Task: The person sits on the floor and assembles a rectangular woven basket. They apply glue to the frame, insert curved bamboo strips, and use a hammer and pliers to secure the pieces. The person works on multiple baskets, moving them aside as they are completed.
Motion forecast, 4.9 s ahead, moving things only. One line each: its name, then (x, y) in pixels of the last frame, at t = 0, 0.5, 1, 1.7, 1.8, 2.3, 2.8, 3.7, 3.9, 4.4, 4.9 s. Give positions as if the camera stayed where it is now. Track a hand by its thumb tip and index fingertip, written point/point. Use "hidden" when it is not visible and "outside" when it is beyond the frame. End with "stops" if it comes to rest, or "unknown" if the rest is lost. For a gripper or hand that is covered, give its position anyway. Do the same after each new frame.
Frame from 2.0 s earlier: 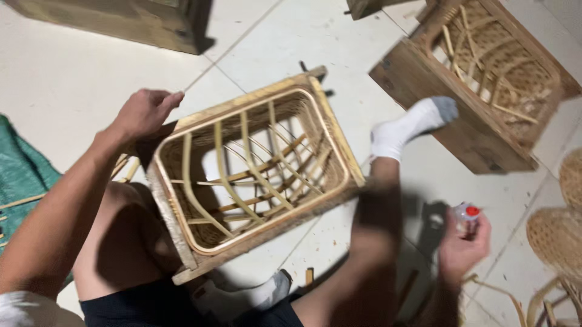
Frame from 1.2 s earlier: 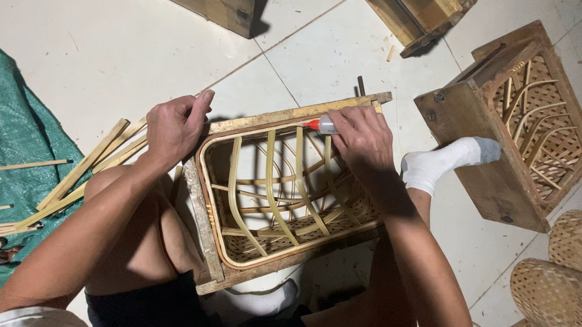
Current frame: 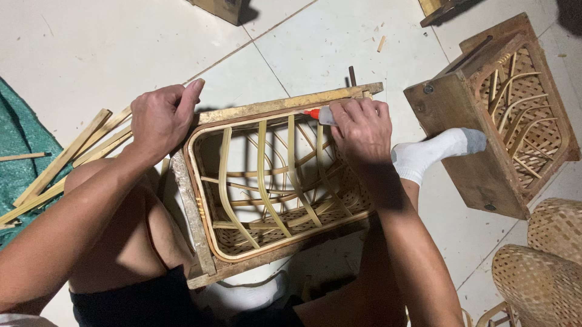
yellowish wooden mold with woven basket: (277, 182) (283, 180) (279, 184) (278, 182) (276, 180) (275, 182) (275, 178) (275, 174) (275, 173) (281, 167) (276, 163)
glue bottle with red nozzle: (325, 115) (351, 111) (375, 111) (397, 156) (385, 171) (381, 163) (394, 177) (398, 211) (392, 220) (347, 254) (297, 237)
left hand: (199, 84)/(193, 109) (201, 84)/(195, 105) (198, 89)/(194, 107) (193, 87)/(190, 103) (193, 86)/(192, 101) (196, 86)/(188, 102) (193, 86)/(189, 101) (189, 81)/(187, 98) (193, 85)/(189, 86) (152, 76)/(161, 90) (207, 240)/(190, 249)
right hand: (334, 122)/(335, 102) (357, 118)/(360, 97) (382, 119)/(385, 98) (390, 165)/(390, 162) (385, 174)/(378, 178) (384, 161)/(375, 171) (399, 180)/(389, 187) (397, 213)/(389, 220) (389, 226)/(387, 235) (346, 269)/(354, 248) (308, 251)/(303, 226)

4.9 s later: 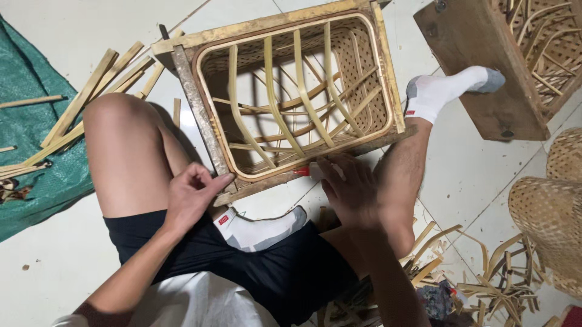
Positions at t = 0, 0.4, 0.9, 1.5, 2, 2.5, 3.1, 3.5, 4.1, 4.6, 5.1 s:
yellowish wooden mold with woven basket: (291, 98) (287, 99) (288, 101) (289, 106) (283, 103) (288, 101) (295, 96) (294, 83) (293, 93) (300, 109) (299, 107)
glue bottle with red nozzle: (315, 171) (309, 169) (299, 172) (365, 168) (395, 157) (412, 148) (289, 174) (247, 132) (238, 111) (278, 53) (268, 40)
left hand: (227, 178)/(212, 186) (235, 176)/(208, 188) (236, 175)/(210, 184) (228, 182)/(206, 188) (219, 180)/(200, 186) (225, 180)/(205, 186) (177, 137)/(181, 144) (208, 101)/(204, 104) (212, 106)/(208, 107) (216, 110)/(212, 110) (217, 114)/(211, 114)
right hand: (325, 184)/(320, 158) (320, 174)/(316, 158) (312, 178)/(305, 165) (370, 175)/(370, 155) (398, 157)/(404, 151) (409, 152)/(414, 141) (282, 189)/(285, 173) (240, 142)/(253, 142) (229, 119)/(245, 120) (278, 61)/(284, 38) (272, 44)/(269, 22)

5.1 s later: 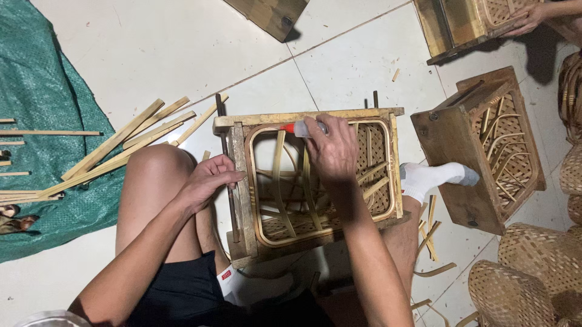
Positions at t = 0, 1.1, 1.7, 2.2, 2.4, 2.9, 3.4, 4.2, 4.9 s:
yellowish wooden mold with woven basket: (314, 182) (330, 205) (344, 168) (338, 172) (336, 172) (307, 189) (319, 169) outside outside
glue bottle with red nozzle: (303, 129) (370, 319) hidden hidden hidden hidden hidden hidden hidden
olive-brown wooden mold with woven basket: (271, 15) (271, 15) (271, 15) outside outside outside outside stops
bunch of flat bamboo strips: (135, 134) (135, 134) (135, 134) (135, 134) (135, 134) (135, 134) (135, 134) (145, 87) (142, 83)
left hand: (240, 176)/(234, 175) (251, 215)/(253, 204) (257, 110)/(247, 103) outside outside outside (256, 122)/(244, 114) (149, 86)/(121, 72) (168, 115)/(165, 95)
right hand: (305, 132)/(307, 117) (385, 235)/(394, 237) (411, 180)/(426, 181) (384, 242)/(409, 242) (389, 242)/(411, 243) (383, 251)/(396, 242) (386, 226)/(393, 228) (245, 118)/(242, 114) (234, 242)/(234, 239)

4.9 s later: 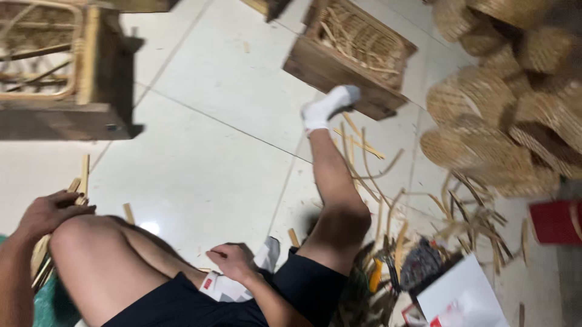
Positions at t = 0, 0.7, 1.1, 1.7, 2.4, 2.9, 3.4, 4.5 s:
reddish-brown wooden mold with woven basket: (353, 56) (353, 56) (373, 58) (330, 94) (265, 173) (270, 163) (267, 168) (249, 166)
ball-peen hammer: hidden hidden hidden hidden (330, 277) (317, 275) (316, 267) (320, 224)
bunch of flat bamboo strips: (65, 204) (83, 214) (87, 209) (52, 224) stops
left hand: (88, 206)/(77, 195) (90, 227)/(74, 218) (99, 224)/(84, 207) (111, 209)/(95, 190) (230, 221)/(215, 185) (238, 231)/(218, 205) (218, 232)/(230, 210) (188, 198)/(177, 184)
right hand: (210, 255)/(212, 254) (292, 78)/(312, 68) (330, 52)/(335, 73) (294, 136)/(309, 119) (259, 248)/(293, 223) (303, 279)/(311, 263) (318, 278)/(319, 271) (319, 238)/(316, 230)

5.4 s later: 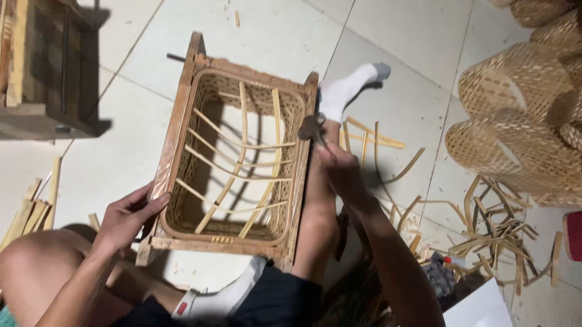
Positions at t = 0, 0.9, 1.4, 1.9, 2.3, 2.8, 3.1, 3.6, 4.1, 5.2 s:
reddish-brown wooden mold with woven basket: (235, 159) (228, 171) (218, 174) (223, 175) (219, 163) (219, 151) (226, 161) (226, 161) (221, 162) (226, 154)
ball-peen hammer: (317, 136) (291, 93) (251, 85) (187, 113) (191, 69) (175, 127) (175, 169) (171, 270) (299, 246) (312, 116)
left hand: (163, 199)/(158, 186) (170, 188)/(164, 173) (170, 184)/(165, 176) (156, 183)/(168, 182) (165, 211)/(157, 189) (118, 203)/(147, 199) (88, 218)/(133, 204) (81, 227)/(124, 209) (189, 264)/(183, 231) (144, 217)/(122, 195)
right hand: (326, 149)/(322, 140) (291, 101)/(287, 95) (246, 92)/(244, 98) (187, 119)/(185, 113) (193, 82)/(193, 71) (186, 148)/(184, 130) (181, 185)/(181, 165) (174, 295)/(178, 261) (299, 272)/(299, 253) (317, 132)/(312, 120)

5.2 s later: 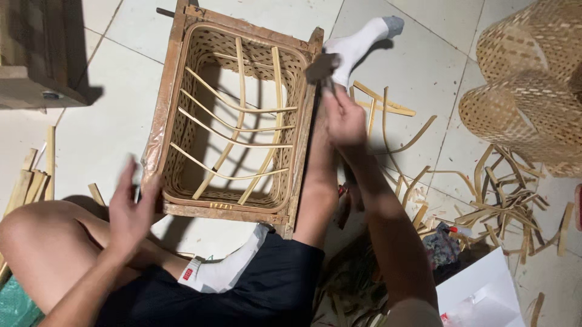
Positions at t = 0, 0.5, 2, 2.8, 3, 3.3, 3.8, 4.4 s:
ball-peen hammer: (325, 77) (320, 54) (333, 256) hidden hidden hidden hidden hidden
red-handled pliers: (343, 204) (343, 204) (343, 204) (342, 203) (336, 209) (351, 205) (229, 133) (194, 111)
left hand: (154, 181)/(131, 159) (158, 179)/(155, 173) (197, 221)/(181, 195) (134, 169)/(137, 158) (146, 133)/(151, 125) (175, 126)/(170, 109) (180, 127)/(177, 108) (182, 125)/(180, 106)
right hand: (331, 94)/(325, 81) (318, 61)/(312, 70) (325, 268)/(332, 263) (331, 212)/(351, 206) (330, 209)/(340, 208) (349, 208)/(345, 209) (262, 157)/(252, 145) (229, 132)/(231, 131)

